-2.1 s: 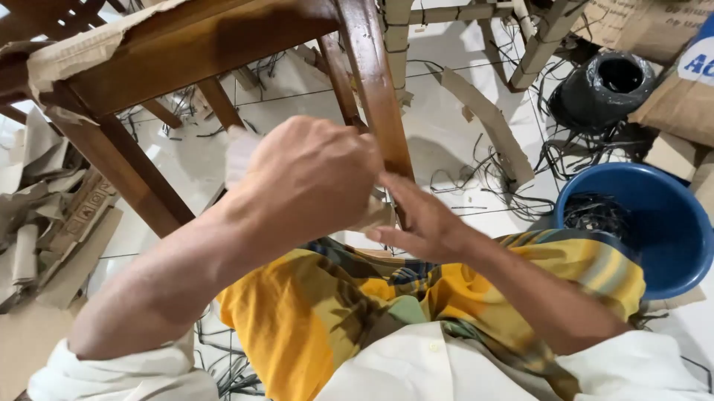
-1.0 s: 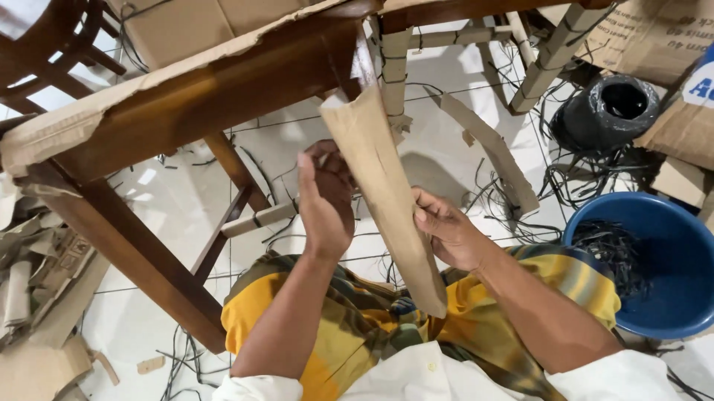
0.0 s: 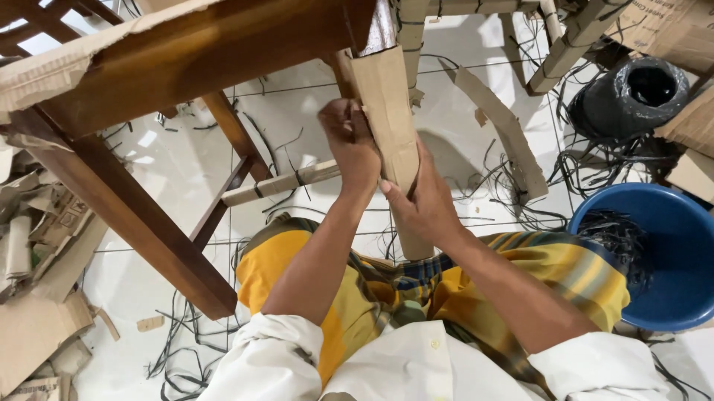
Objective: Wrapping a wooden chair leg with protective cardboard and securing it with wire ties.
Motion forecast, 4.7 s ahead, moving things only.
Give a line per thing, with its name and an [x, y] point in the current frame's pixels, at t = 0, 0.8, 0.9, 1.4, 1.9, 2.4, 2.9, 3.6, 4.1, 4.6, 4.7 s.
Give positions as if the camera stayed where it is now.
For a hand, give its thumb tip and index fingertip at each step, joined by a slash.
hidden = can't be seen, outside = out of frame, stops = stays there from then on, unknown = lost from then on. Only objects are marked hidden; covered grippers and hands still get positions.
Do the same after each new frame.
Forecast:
brown cardboard sheet: [395, 150] [394, 148] [398, 148] [419, 136] [433, 147] [445, 155] [449, 167] [429, 174] [423, 161] stops
blue plastic basin of ties: [647, 256] [647, 256] [647, 256] [647, 256] [647, 256] [576, 239] [488, 223] [494, 222] stops
black plastic tie strip: hidden hidden hidden hidden hidden hidden hidden [486, 204] [471, 126] [393, 149] [378, 137]
left hand: [351, 104]/[349, 109] [404, 97]/[393, 86] [405, 98]/[402, 94] [412, 102]/[364, 73] [411, 102]/[386, 74] [423, 93]/[403, 82] [425, 97]/[393, 99] [415, 107]/[398, 94] [457, 157]/[450, 131] [387, 151]/[404, 118] [361, 139]/[382, 111]
right hand: [377, 182]/[413, 129] [407, 156]/[404, 132] [384, 175]/[397, 143] [380, 179]/[397, 136] [512, 181]/[539, 173] [503, 258]/[507, 250] [470, 233]/[466, 233] [484, 212]/[484, 216] [477, 163]/[472, 157] [434, 143]/[427, 153] [433, 136]/[426, 147]

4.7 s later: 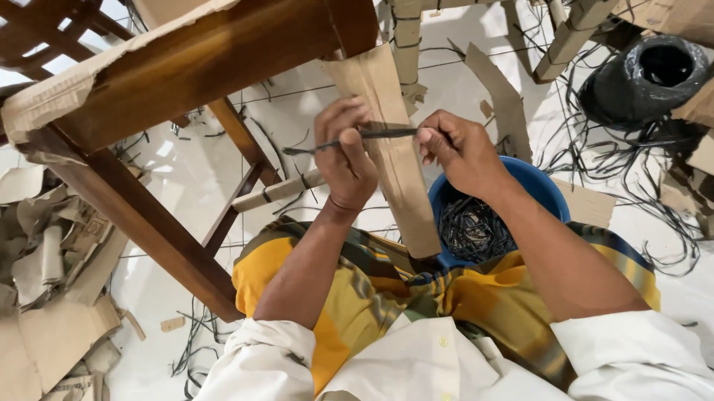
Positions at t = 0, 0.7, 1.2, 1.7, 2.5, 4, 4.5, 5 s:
black plastic tie strip: [368, 134] [372, 119] [410, 83] [405, 116] [400, 113] [394, 125] [398, 126] [384, 127]
left hand: [347, 136]/[368, 108] [381, 121]/[350, 101] [428, 122]/[424, 106] [392, 97]/[405, 81] [404, 100]/[407, 112] [372, 117]/[379, 117] [371, 110]/[375, 119] [358, 120]/[362, 126]
right hand: [425, 130]/[419, 141] [428, 114]/[421, 131] [462, 106]/[452, 119] [440, 142]/[439, 157] [419, 150]/[419, 133] [393, 120]/[391, 109] [396, 116]/[397, 110] [378, 162]/[406, 97]

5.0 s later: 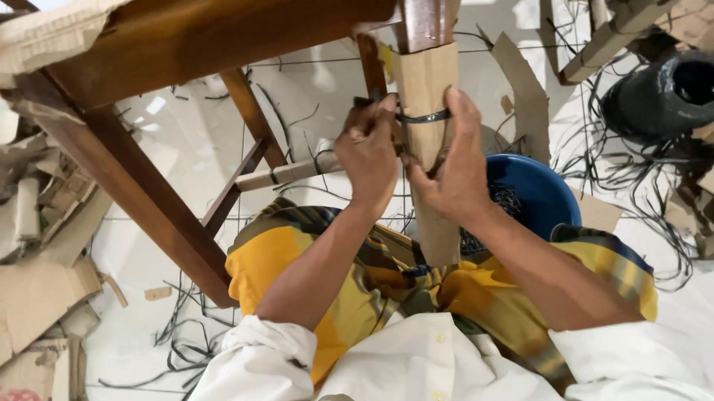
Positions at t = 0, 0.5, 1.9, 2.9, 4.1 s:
brown cardboard sheet: [430, 150] [442, 164] [483, 196] stops
black plastic tie strip: [424, 117] [446, 122] [452, 118] [450, 121] [446, 100]
left hand: [396, 105]/[398, 113] [453, 134]/[450, 123] [433, 121]/[440, 99] [428, 129]/[436, 110] [425, 107]/[424, 101]
right hand: [412, 154]/[458, 87] [438, 149]/[449, 106] [461, 129]/[452, 119] [470, 101]/[471, 108] [479, 101]/[468, 103]

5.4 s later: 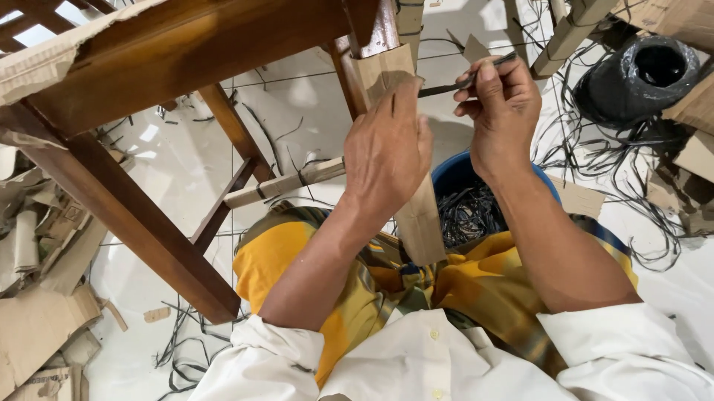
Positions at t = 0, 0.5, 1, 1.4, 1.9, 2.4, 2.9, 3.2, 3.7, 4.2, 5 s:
black plastic tie strip: [448, 88] [469, 127] [463, 108] [457, 102] [454, 103] [445, 102] [444, 100] [450, 95] [443, 102] [451, 80] [410, 82]
thin black plastic strand: hidden hidden hidden hidden hidden hidden hidden hidden hidden [442, 105] [418, 142]
left hand: [420, 117]/[420, 87] [460, 117]/[452, 96] [457, 112]/[458, 131] [454, 112]/[450, 118] [446, 102]/[453, 91] [438, 100]/[443, 91] [439, 99]/[426, 77] [441, 98]/[442, 86] [431, 102]/[431, 106] [414, 92]/[418, 101] [375, 74]/[374, 90]
right hand: [486, 64]/[484, 78] [494, 69]/[486, 76] [481, 75]/[472, 75] [461, 101]/[460, 100] [458, 102]/[453, 104] [444, 112]/[449, 111] [441, 114]/[446, 115] [445, 108]/[445, 110] [454, 106]/[450, 107] [491, 83]/[492, 81] [445, 101]/[439, 115]

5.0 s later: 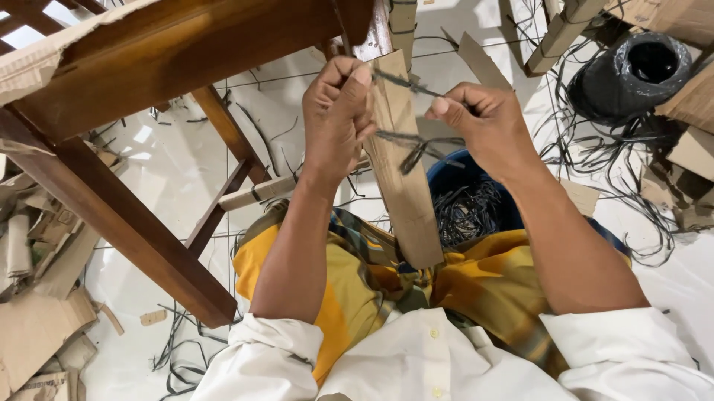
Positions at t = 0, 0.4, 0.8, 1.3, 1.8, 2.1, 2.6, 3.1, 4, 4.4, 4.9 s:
brown cardboard sheet: [397, 159] [397, 159] [397, 159] [397, 159] [397, 159] [394, 158] [400, 156] [407, 169] [395, 175] stops
black plastic tie strip: [402, 82] [386, 99] [384, 103] [388, 106] [386, 111] [382, 106] [394, 101] [386, 115] [405, 72] [413, 89] [409, 122]
thin black plastic strand: [411, 143] [391, 142] [344, 169] hidden hidden hidden hidden hidden hidden hidden hidden
left hand: [366, 75]/[365, 91] [354, 87]/[337, 90] [348, 99]/[347, 102] [382, 94]/[388, 105] [340, 89]/[352, 104] [353, 112]/[375, 109] [391, 121]/[397, 107] [395, 118]/[389, 118] [405, 99]/[414, 98] [397, 98]/[407, 78] [402, 115]/[416, 111]
right hand: [437, 100]/[432, 115] [425, 94]/[427, 111] [424, 84]/[424, 100] [390, 96]/[379, 117] [397, 103]/[378, 104] [399, 97]/[379, 106] [436, 78]/[437, 101] [404, 118]/[411, 141] [454, 93]/[433, 81] [406, 105]/[415, 113] [417, 108]/[409, 108]

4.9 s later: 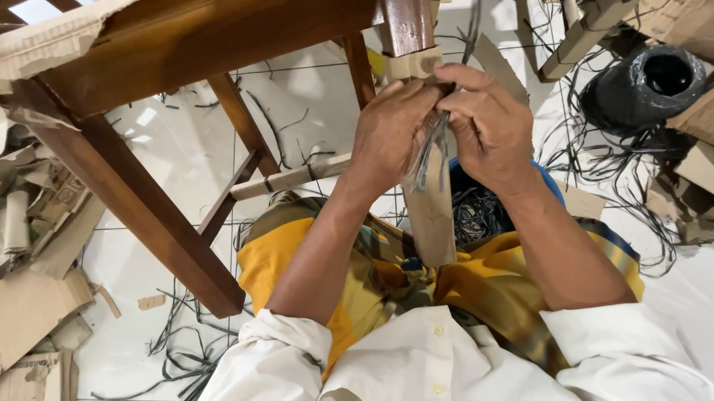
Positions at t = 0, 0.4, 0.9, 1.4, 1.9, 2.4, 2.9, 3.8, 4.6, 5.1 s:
black plastic tie strip: [440, 117] [444, 98] [421, 91] [424, 103] [426, 106] [419, 100] [431, 105] [422, 92] [425, 111] [443, 99]
left hand: [432, 109]/[446, 106] [446, 113]/[444, 92] [423, 72]/[433, 88] [412, 107]/[403, 81] [432, 116]/[425, 117] [394, 82]/[390, 104] [436, 115]/[426, 92] [428, 117]/[429, 96] [419, 118]/[408, 119] [394, 108]/[411, 114]
right hand: [451, 103]/[442, 103] [456, 88]/[452, 94] [437, 104]/[434, 88] [433, 108]/[436, 119] [433, 97]/[437, 113] [437, 98]/[439, 110] [433, 95]/[441, 114] [436, 96]/[440, 111] [435, 93]/[437, 106] [495, 70]/[494, 97]

